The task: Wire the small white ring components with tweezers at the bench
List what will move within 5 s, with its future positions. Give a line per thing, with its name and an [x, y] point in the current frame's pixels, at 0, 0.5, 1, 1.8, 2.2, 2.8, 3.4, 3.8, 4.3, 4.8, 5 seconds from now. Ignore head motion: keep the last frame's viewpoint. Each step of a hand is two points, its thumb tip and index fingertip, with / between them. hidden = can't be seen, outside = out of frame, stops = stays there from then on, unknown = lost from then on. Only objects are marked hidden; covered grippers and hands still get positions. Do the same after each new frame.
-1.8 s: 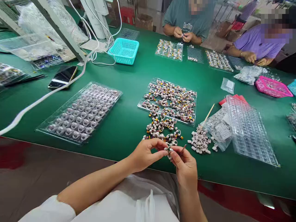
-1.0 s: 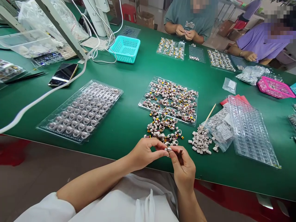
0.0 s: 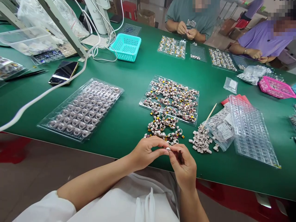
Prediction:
white ring component with yellow battery: [168, 149] [171, 151] [170, 150] [173, 150] [172, 150] [168, 151] [163, 157] [166, 157] [171, 151] [171, 160] [169, 154]
metal tweezers: [180, 157] [183, 161] [179, 157] [183, 162] [183, 161] [179, 164] [178, 166] [180, 161] [184, 161] [181, 163] [179, 157]
left hand: [168, 152]/[171, 149] [173, 154]/[174, 150] [170, 153]/[171, 149] [171, 153]/[175, 149] [170, 152]/[174, 149] [169, 153]/[170, 151] [165, 165]/[161, 153] [165, 164]/[165, 156] [169, 160]/[168, 161] [173, 163]/[173, 156] [174, 158]/[171, 153]
right hand: [171, 153]/[169, 150] [172, 157]/[172, 154] [171, 154]/[168, 149] [173, 154]/[174, 150] [172, 154]/[172, 150] [171, 157]/[168, 151] [165, 161]/[161, 158] [170, 158]/[166, 154] [177, 155]/[174, 149] [177, 155]/[169, 151] [177, 153]/[170, 148]

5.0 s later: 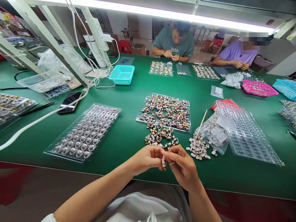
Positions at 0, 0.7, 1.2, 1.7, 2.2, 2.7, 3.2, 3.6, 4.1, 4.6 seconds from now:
metal tweezers: [173, 163] [178, 163] [177, 165] [179, 160] [177, 160] [179, 163] [177, 165] [177, 168] [177, 166] [178, 159]
left hand: [168, 165]/[167, 161] [163, 159]/[170, 155] [164, 157]/[167, 154] [162, 158]/[168, 154] [166, 155]/[167, 153] [165, 159]/[170, 158] [166, 158]/[169, 156] [169, 160]/[169, 160] [169, 159]/[165, 158] [169, 163]/[170, 156]
right hand: [171, 161]/[163, 155] [171, 161]/[168, 163] [169, 161]/[168, 159] [169, 157]/[168, 158] [168, 158]/[168, 160] [170, 161]/[168, 159] [169, 162]/[166, 160] [168, 166]/[163, 163] [168, 163]/[164, 162] [169, 161]/[169, 162]

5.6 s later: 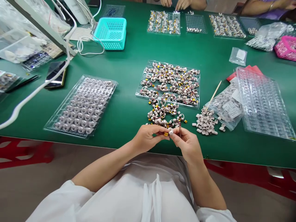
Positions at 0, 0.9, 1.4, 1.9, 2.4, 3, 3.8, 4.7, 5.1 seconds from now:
white ring component with yellow battery: [170, 132] [169, 132] [167, 140] [165, 138] [165, 136] [165, 136] [165, 137] [167, 136] [169, 138]
metal tweezers: [180, 131] [176, 143] [171, 157] [199, 143] [201, 148] [193, 144] [188, 138] [181, 135] [183, 135]
left hand: [167, 137]/[169, 134] [168, 137]/[169, 133] [167, 140]/[169, 140] [169, 138]/[169, 136] [167, 136]/[167, 134] [165, 135]/[168, 133] [165, 135]/[169, 136] [169, 136]/[174, 132] [171, 139]/[176, 134]
right hand: [171, 133]/[170, 134] [172, 141]/[168, 138] [173, 148]/[162, 145] [194, 143]/[186, 137] [196, 147]/[191, 142] [191, 141]/[187, 139] [193, 137]/[186, 136] [170, 137]/[171, 134] [171, 137]/[172, 138]

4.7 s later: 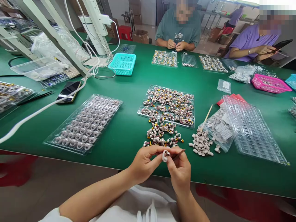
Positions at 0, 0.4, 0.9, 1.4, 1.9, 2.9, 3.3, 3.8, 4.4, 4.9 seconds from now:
white ring component with yellow battery: [165, 155] [167, 158] [166, 160] [162, 150] [164, 149] [163, 153] [166, 155] [167, 157] [166, 159] [165, 159]
metal tweezers: [178, 154] [179, 155] [179, 155] [182, 154] [172, 161] [176, 155] stops
left hand: [167, 156]/[172, 151] [169, 158]/[173, 153] [168, 159]/[172, 156] [165, 149]/[166, 147] [167, 147]/[167, 145] [164, 152]/[166, 149] [165, 154]/[171, 149] [165, 155]/[170, 150] [166, 159]/[170, 157] [165, 159]/[167, 159]
right hand: [167, 156]/[169, 153] [169, 156]/[170, 158] [168, 156]/[171, 159] [173, 157]/[170, 154] [167, 155]/[167, 151] [166, 155]/[164, 158] [169, 155]/[167, 157] [169, 156]/[168, 157] [168, 159]/[169, 155] [169, 158]/[167, 158]

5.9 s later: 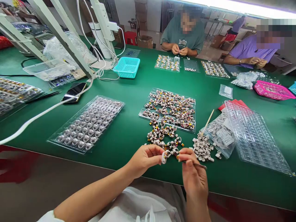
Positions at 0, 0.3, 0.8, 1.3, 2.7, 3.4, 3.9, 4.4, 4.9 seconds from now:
white ring component with yellow battery: [165, 157] [161, 155] [165, 157] [166, 157] [166, 162] [168, 158] [167, 156] [170, 163] [167, 158]
metal tweezers: [193, 163] [202, 170] [199, 176] [196, 172] [190, 190] [198, 156] [203, 164] [185, 162] [186, 170]
small white plastic cap: hidden hidden hidden hidden hidden [192, 153] [191, 155] [175, 157] [172, 162]
left hand: [168, 158]/[166, 157] [165, 156]/[163, 154] [167, 157]/[166, 153] [169, 157]/[167, 153] [170, 163]/[168, 163] [169, 158]/[168, 161] [171, 156]/[171, 156] [172, 161]/[175, 161] [171, 158]/[170, 157]
right hand: [190, 160]/[179, 159] [192, 169]/[186, 164] [187, 173]/[188, 168] [183, 169]/[184, 164] [176, 182]/[170, 179] [194, 152]/[195, 153] [192, 158]/[192, 160] [176, 160]/[177, 157] [173, 165]/[175, 163]

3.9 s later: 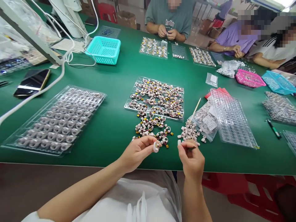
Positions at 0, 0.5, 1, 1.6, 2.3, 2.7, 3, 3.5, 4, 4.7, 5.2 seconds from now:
white ring component with yellow battery: [156, 147] [159, 153] [155, 149] [155, 150] [157, 150] [159, 152] [160, 152] [157, 153] [155, 157] [163, 162] [159, 159]
metal tweezers: [190, 150] [173, 150] [174, 157] [174, 158] [173, 155] [173, 155] [171, 156] [171, 155] [169, 160] hidden hidden
small white plastic cap: [179, 142] [164, 147] [161, 152] [158, 150] [158, 147] [160, 149] [159, 149] [158, 149] [157, 153] [160, 158] [156, 156]
left hand: [160, 146]/[160, 146] [161, 152]/[163, 150] [159, 149]/[159, 148] [157, 150]/[159, 147] [156, 150]/[160, 147] [155, 150]/[164, 146] [159, 152]/[163, 150] [158, 153]/[161, 152] [158, 154]/[155, 145] [162, 171]/[167, 147] [158, 169]/[164, 147]
right hand: [180, 145]/[181, 148] [165, 150]/[166, 146] [163, 155]/[164, 153] [161, 152]/[160, 150] [160, 151]/[160, 148] [162, 150]/[158, 146] [161, 151]/[156, 146] [160, 152]/[156, 147] [158, 157]/[153, 151] [161, 162]/[156, 159] [157, 160]/[154, 158]

